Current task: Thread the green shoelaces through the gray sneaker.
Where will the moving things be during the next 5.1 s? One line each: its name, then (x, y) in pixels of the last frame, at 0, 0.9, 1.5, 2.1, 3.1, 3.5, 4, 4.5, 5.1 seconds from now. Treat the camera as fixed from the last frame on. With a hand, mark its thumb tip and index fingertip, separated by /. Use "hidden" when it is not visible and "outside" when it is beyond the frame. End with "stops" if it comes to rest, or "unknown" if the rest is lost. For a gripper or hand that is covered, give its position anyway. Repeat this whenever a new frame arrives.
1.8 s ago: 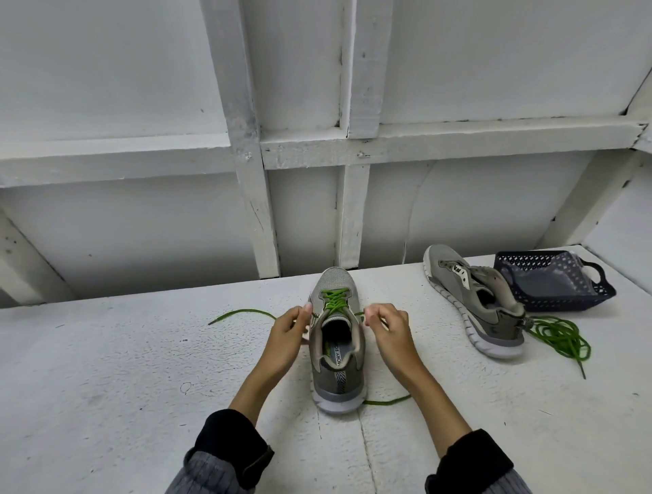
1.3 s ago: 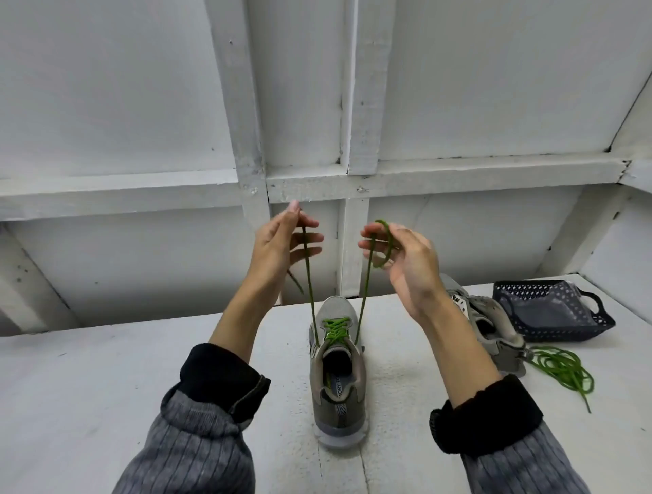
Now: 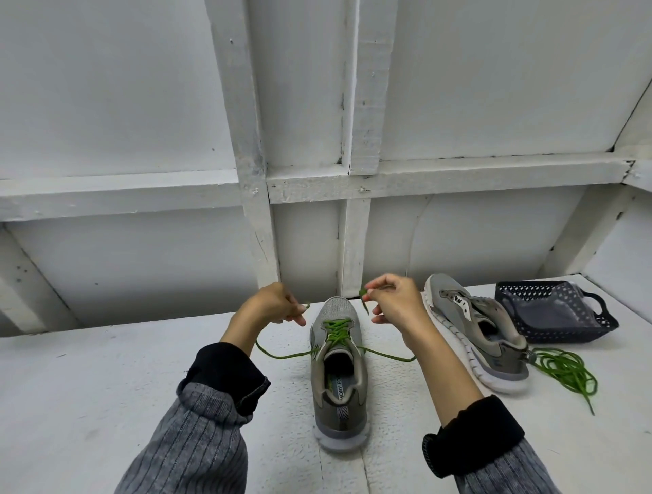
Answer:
left hand: (304, 307)/(302, 317) (339, 309)/(331, 331) (337, 316)/(336, 329) (320, 293)/(330, 294) (319, 331)/(309, 357) (305, 323)/(303, 344) (304, 293)/(317, 299) (323, 290)/(331, 298) (336, 316)/(328, 312)
right hand: (375, 293)/(365, 290) (361, 295)/(355, 294) (355, 309)/(347, 304) (364, 306)/(349, 309) (356, 337)/(364, 347) (368, 327)/(367, 339) (372, 293)/(362, 297) (367, 290)/(359, 293) (351, 323)/(347, 317)

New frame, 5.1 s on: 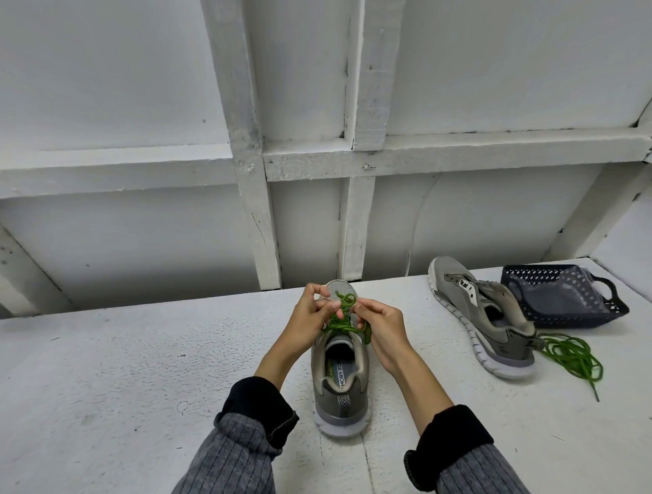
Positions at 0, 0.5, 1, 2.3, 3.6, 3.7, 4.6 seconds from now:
gray sneaker: (340, 360) (340, 360) (340, 360) (340, 360) (315, 348) (315, 349) (316, 343)
green shoelace: (343, 315) (341, 315) (336, 316) (339, 315) (314, 312) (314, 312) (317, 302)
gray sneaker: (483, 317) (483, 317) (483, 317) (483, 317) (483, 317) (483, 317) (473, 308)
left hand: (337, 301)/(329, 297) (326, 306)/(330, 300) (319, 299)/(324, 291) (306, 287)/(316, 286) (291, 315)/(291, 319) (291, 315)/(281, 319) (339, 316)/(333, 311)
right hand: (353, 308)/(348, 302) (356, 300)/(347, 299) (348, 301)/(341, 296) (371, 295)/(364, 286) (321, 321)/(324, 320) (324, 327)/(324, 326) (473, 331)/(466, 288)

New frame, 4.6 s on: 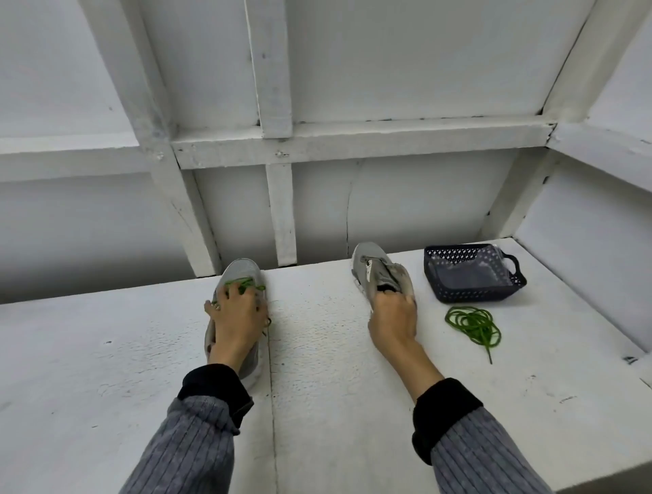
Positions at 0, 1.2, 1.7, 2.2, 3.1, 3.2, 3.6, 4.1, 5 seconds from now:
gray sneaker: (382, 285) (365, 300) (365, 300) (365, 300) (365, 300) (362, 301) (357, 310) (361, 353) (364, 370)
green shoelace: (474, 325) (482, 322) (492, 317) (495, 308) (487, 314) (484, 313) (475, 314) (477, 315) (479, 321)
left hand: (258, 298)/(256, 294) (473, 327)/(471, 322) (488, 304)/(494, 304) (439, 249)/(435, 268) (350, 241)/(351, 254) (345, 254)/(344, 260) (335, 271)/(340, 256) (342, 307)/(343, 289) (354, 322)/(358, 315)
right hand: (380, 306)/(375, 268) (508, 348)/(504, 336) (485, 331)/(493, 297) (491, 270)/(485, 277) (377, 257)/(372, 262) (373, 258)/(368, 262) (359, 262)/(357, 266) (370, 298)/(364, 301) (377, 314)/(371, 311)

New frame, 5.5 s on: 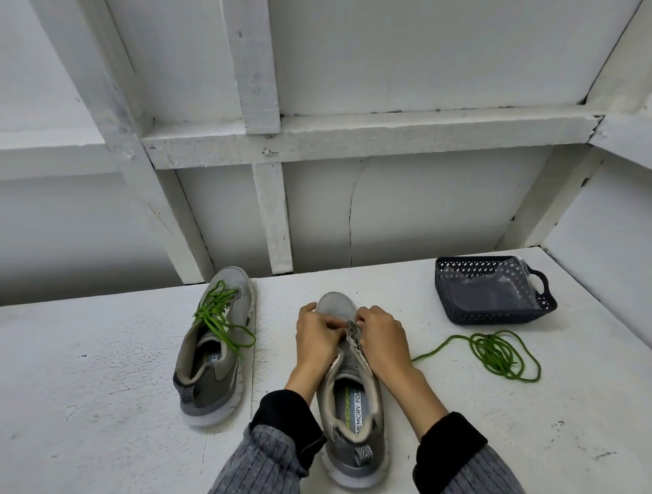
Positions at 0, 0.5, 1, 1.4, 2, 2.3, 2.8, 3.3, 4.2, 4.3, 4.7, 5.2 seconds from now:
green shoelace: (495, 353) (494, 352) (494, 354) (493, 353) (386, 329) (441, 346) stops
left hand: (342, 329)/(347, 321) (336, 320)/(341, 320) (325, 299)/(326, 298) (337, 321)/(334, 303) (340, 320)/(334, 309) (337, 324)/(328, 315) (315, 328)/(318, 331) (318, 329)/(320, 330) (235, 272)/(239, 272) (271, 282)/(271, 284) (292, 291)/(305, 308) (308, 314)/(302, 315)
right hand: (367, 320)/(359, 315) (369, 315)/(357, 309) (345, 310)/(339, 304) (353, 290)/(344, 302) (363, 237)/(357, 247) (348, 306)/(343, 307) (328, 323)/(327, 324) (329, 325)/(330, 331) (355, 314)/(353, 308) (364, 316)/(357, 311) (344, 322)/(362, 324) (345, 328)/(365, 327)

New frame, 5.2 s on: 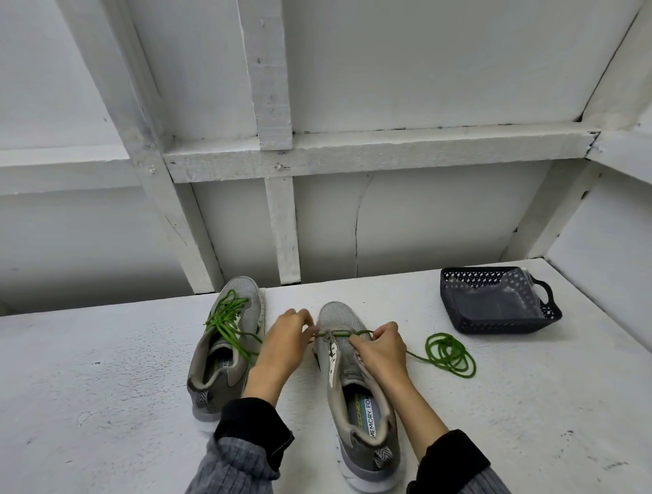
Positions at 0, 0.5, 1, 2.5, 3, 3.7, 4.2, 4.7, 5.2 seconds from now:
green shoelace: (445, 352) (432, 344) (420, 331) (401, 327) (394, 326) (361, 324) (341, 329) stops
left hand: (317, 322)/(311, 324) (306, 305)/(311, 315) (319, 326)/(315, 327) (296, 289)/(295, 291) (339, 324)/(327, 311) (339, 325)/(326, 312) (286, 311)/(283, 290) (266, 308)/(272, 298) (286, 277)/(293, 273)
right hand: (353, 336)/(372, 335) (347, 341)/(371, 339) (349, 341)/(373, 338) (346, 334)/(368, 331) (420, 339)/(415, 334) (376, 274)/(370, 273) (356, 319)/(349, 316) (356, 318)/(350, 317) (355, 315)/(354, 315)

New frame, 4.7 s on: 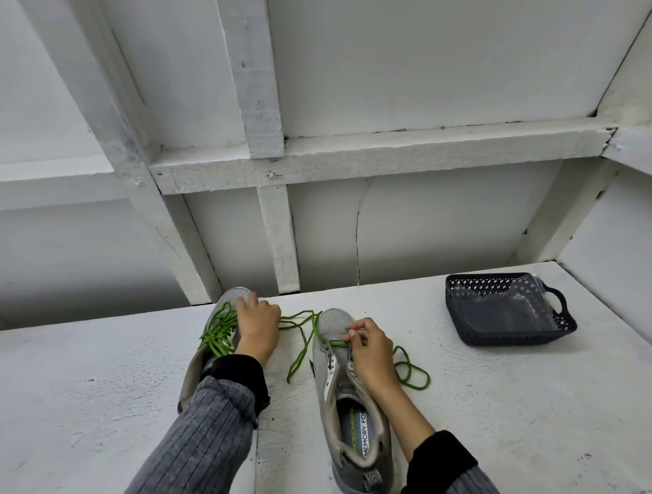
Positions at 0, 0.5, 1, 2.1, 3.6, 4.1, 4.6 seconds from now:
left hand: (263, 320)/(269, 310) (282, 289)/(290, 285) (307, 308)/(318, 308) (327, 327)/(325, 321) (319, 325)/(317, 281) (334, 329)/(338, 336) (337, 323)/(333, 343)
right hand: (356, 332)/(350, 331) (355, 328)/(354, 329) (379, 337)/(366, 325) (365, 332)/(362, 329) (338, 326)/(336, 316) (354, 324)/(350, 324) (357, 323)/(350, 320)

